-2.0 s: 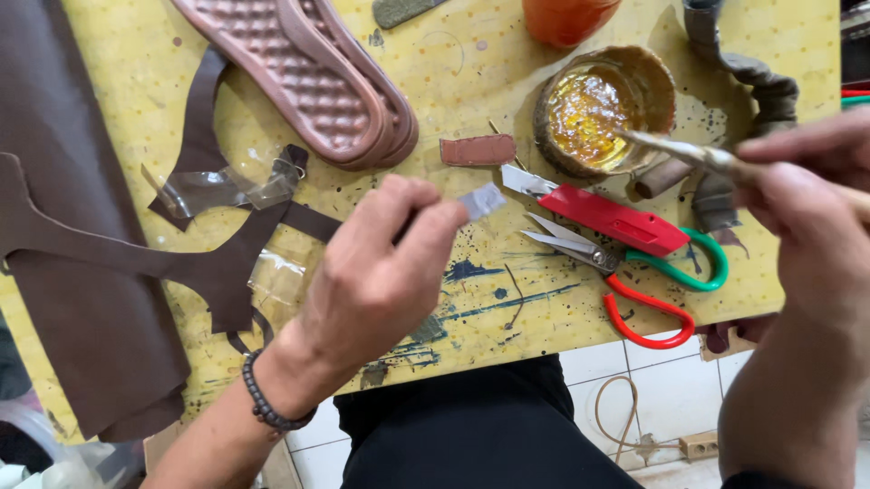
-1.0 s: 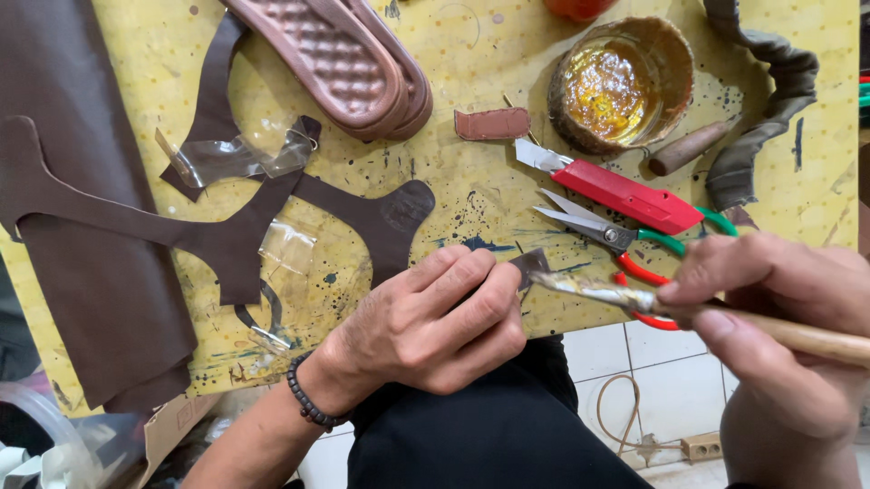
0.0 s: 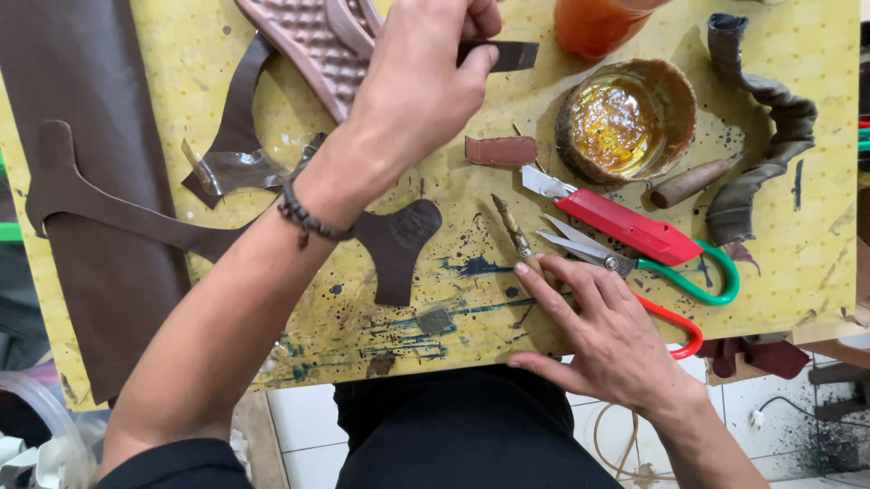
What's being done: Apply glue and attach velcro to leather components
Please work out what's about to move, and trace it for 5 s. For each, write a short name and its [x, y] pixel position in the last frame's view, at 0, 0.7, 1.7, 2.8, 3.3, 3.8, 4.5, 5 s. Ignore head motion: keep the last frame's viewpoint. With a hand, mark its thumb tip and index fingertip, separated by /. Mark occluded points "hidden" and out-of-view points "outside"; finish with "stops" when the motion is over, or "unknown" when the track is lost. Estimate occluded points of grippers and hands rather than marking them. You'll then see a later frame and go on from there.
wooden-handled glue brush: [533, 265] [530, 264] [535, 234] stops
small green velcro square: [435, 322] [435, 322] [427, 329] [476, 264] [464, 269] [465, 272] [465, 280] [463, 278]
left hand: [485, 47]/[488, 33] [413, 368]/[402, 366] [434, 360]/[424, 343] [465, 263]/[478, 260] [457, 271]/[466, 269] [456, 269]/[468, 266] [455, 277]/[465, 275] [453, 276]/[467, 269]
right hand: [508, 361]/[522, 268] [550, 293]/[556, 293] [485, 310]/[490, 299] [497, 270]/[501, 265] [483, 266]/[479, 264] [485, 271]/[486, 272] [481, 279]/[485, 275] [477, 265]/[480, 268]

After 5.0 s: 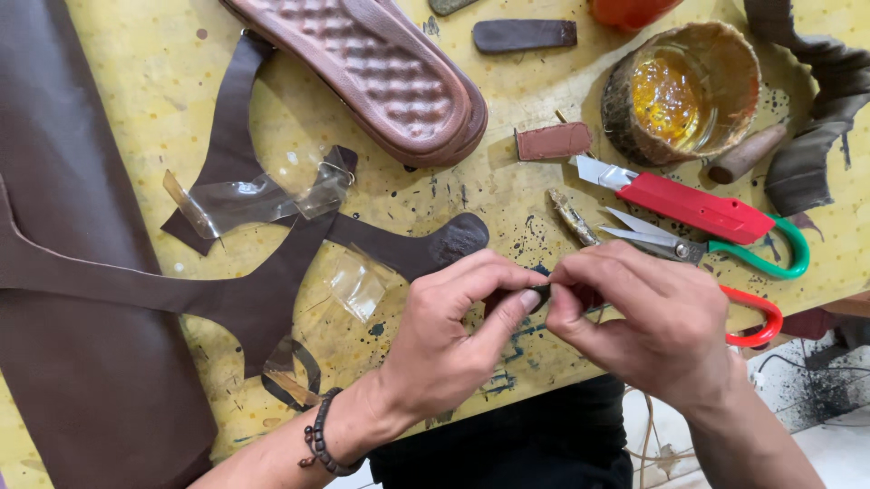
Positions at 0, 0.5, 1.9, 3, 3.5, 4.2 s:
wooden-handled glue brush: [579, 230] [579, 230] [608, 268] [594, 258] stops
small green velcro square: [540, 295] [538, 291] [517, 272] [528, 282] stops
wooden-handled awl: [748, 153] [748, 153] [748, 153] [727, 163] [567, 341] [571, 324]
left hand: [533, 295]/[548, 283] [533, 292]/[548, 277] [518, 277]/[519, 254] [530, 283]/[537, 264] [521, 279]/[526, 271] [522, 280]/[524, 275]
right hand: [557, 276]/[562, 279] [555, 276]/[564, 276] [638, 308]/[647, 289] [748, 128]/[753, 129] [560, 341]/[570, 302] [545, 313]/[559, 284]

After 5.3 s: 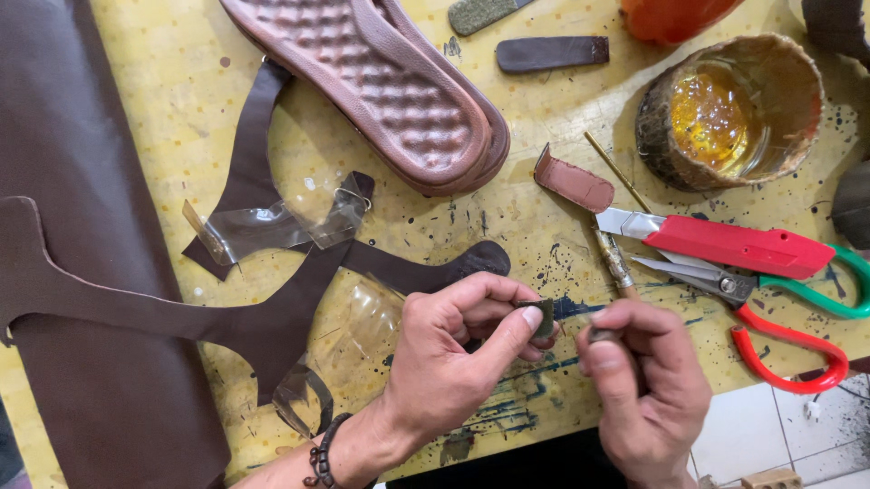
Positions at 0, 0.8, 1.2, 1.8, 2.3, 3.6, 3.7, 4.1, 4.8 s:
small green velcro square: [538, 316] [540, 320] [540, 320] [539, 322] [543, 326] [611, 312] [623, 304] [591, 313] [588, 322]
wooden-handled awl: [614, 350] [604, 367] [601, 363] [602, 367] [613, 347] [666, 295] stops
brown leather sandal upper with clear straps: [419, 277] [419, 277] [419, 277] [419, 277] [419, 277] [419, 277] [445, 302] [474, 295] [449, 365]
left hand: [539, 316]/[539, 314] [537, 316]/[536, 315] [539, 317]/[537, 318] [539, 317]/[536, 318] [540, 319]/[539, 322] [491, 282]/[494, 264] [494, 278]/[465, 251] [485, 340]/[446, 287] [451, 282]/[410, 229]
right hand: [603, 349]/[603, 325] [573, 350]/[580, 327] [569, 346]/[577, 322] [573, 354]/[584, 328] [621, 353]/[634, 327] [630, 325]/[628, 311] [635, 315]/[635, 303] [605, 319]/[609, 307] [595, 327]/[601, 318]

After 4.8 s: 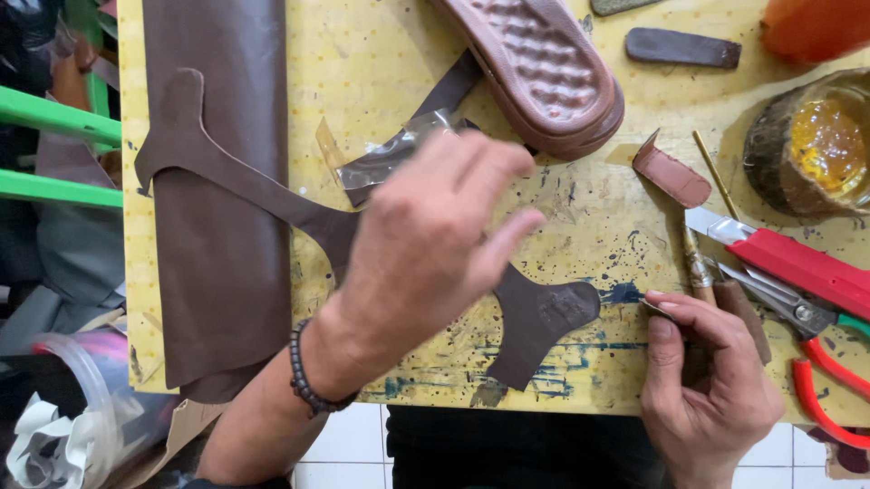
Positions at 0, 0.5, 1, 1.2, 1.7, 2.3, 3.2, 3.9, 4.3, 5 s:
brown leather tab with green velcro: [682, 49] [682, 49] [682, 49] [682, 49] [682, 49] [682, 49] [668, 59] [719, 170] [701, 179] [750, 217]
small green velcro square: [657, 308] [656, 307] [668, 315] [668, 321] [642, 285] [631, 287] [588, 242] [602, 250] [601, 253] [601, 258]
brown leather sandal upper with clear straps: [525, 300] [513, 294] [543, 323] [547, 331] [543, 319] [540, 325] stops
left hand: [544, 230]/[527, 166] [350, 136]/[338, 113] [503, 301]/[524, 295] [517, 350]/[534, 294] [519, 318]/[549, 292] [621, 278]/[617, 276] [592, 245]/[588, 213] [602, 248]/[599, 228] [603, 251]/[600, 228] [604, 255]/[603, 237]
right hand: [663, 314]/[671, 308] [665, 310]/[672, 306] [673, 316]/[682, 311] [671, 319]/[679, 313] [655, 294]/[664, 272] [639, 293]/[642, 276] [680, 73]/[682, 21] [712, 187]/[711, 164] [695, 197]/[693, 181] [718, 221]/[705, 182]

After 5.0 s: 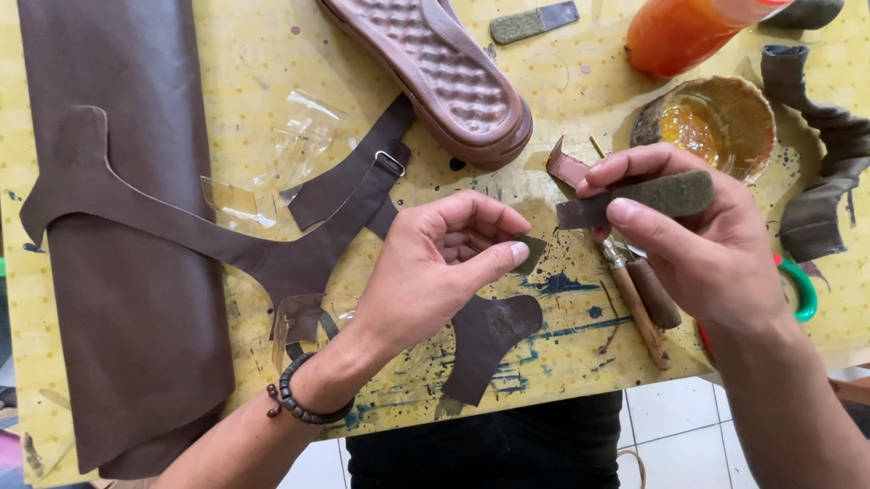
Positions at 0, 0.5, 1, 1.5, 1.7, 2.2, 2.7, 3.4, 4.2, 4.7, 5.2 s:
brown leather tab with green velcro: [636, 201] [611, 206] [600, 232] [633, 191] [641, 77] [577, 114] stops
brown leather tab with green velcro: [533, 22] [533, 22] [533, 22] [533, 22] [533, 22] [527, 32] [611, 201] [647, 190] [696, 240] [670, 188] [632, 200]
small green velcro square: [527, 254] [543, 274] [543, 283] [541, 286] [538, 283] [530, 272] [542, 279] [528, 252] [491, 217] [514, 242] [547, 273]
left hand: [530, 251]/[526, 235] [543, 273]/[537, 236] [546, 281]/[540, 248] [542, 285]/[540, 256] [537, 284]/[536, 257] [531, 272]/[531, 248] [543, 278]/[535, 250] [526, 255]/[523, 221] [485, 214]/[476, 187] [510, 240]/[505, 214] [546, 276]/[546, 250]
right hand: [614, 209]/[599, 178] [595, 218]/[590, 155] [593, 236]/[572, 164] [613, 185]/[617, 121] [620, 58]/[612, 36] [545, 43]/[557, 24] [596, 206]/[602, 204] [636, 197]/[639, 182] [682, 244]/[676, 235] [658, 195]/[650, 183] [616, 206]/[617, 206]

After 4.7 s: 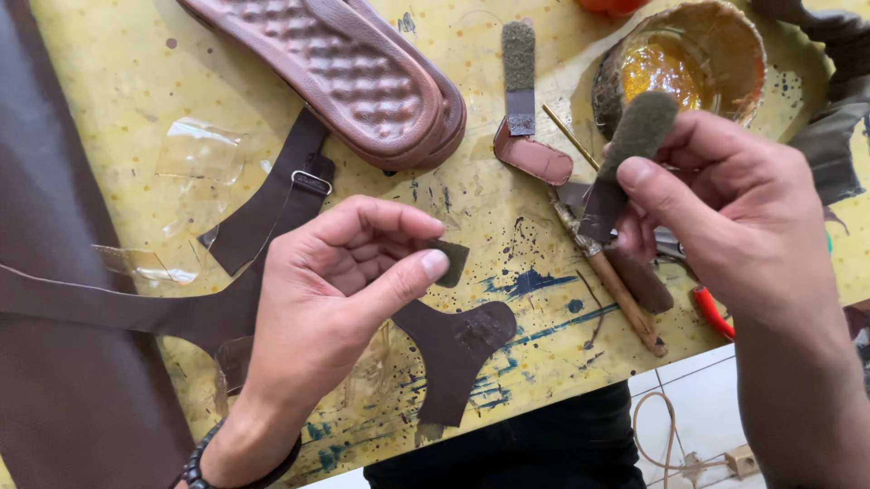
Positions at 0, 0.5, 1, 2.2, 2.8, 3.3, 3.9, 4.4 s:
brown leather tab with green velcro: [627, 166] [570, 201] [545, 217] [525, 210] [515, 196] [511, 208] [527, 232] [573, 307]
small green velcro square: [449, 262] [493, 293] [494, 291] [483, 284] [493, 284] [488, 292] [499, 314] [518, 334]
left hand: [441, 263]/[434, 229] [490, 298]/[490, 263] [490, 297]/[492, 266] [475, 281]/[476, 269] [476, 284]/[475, 271] [473, 276]/[473, 279] [496, 303]/[486, 306] [512, 338]/[503, 339]
right hand: [618, 171]/[609, 154] [560, 202]/[563, 200] [537, 221]/[544, 223] [517, 260]/[527, 220] [506, 272]/[523, 237] [497, 273]/[525, 232] [512, 304]/[548, 231] [537, 345]/[542, 304]

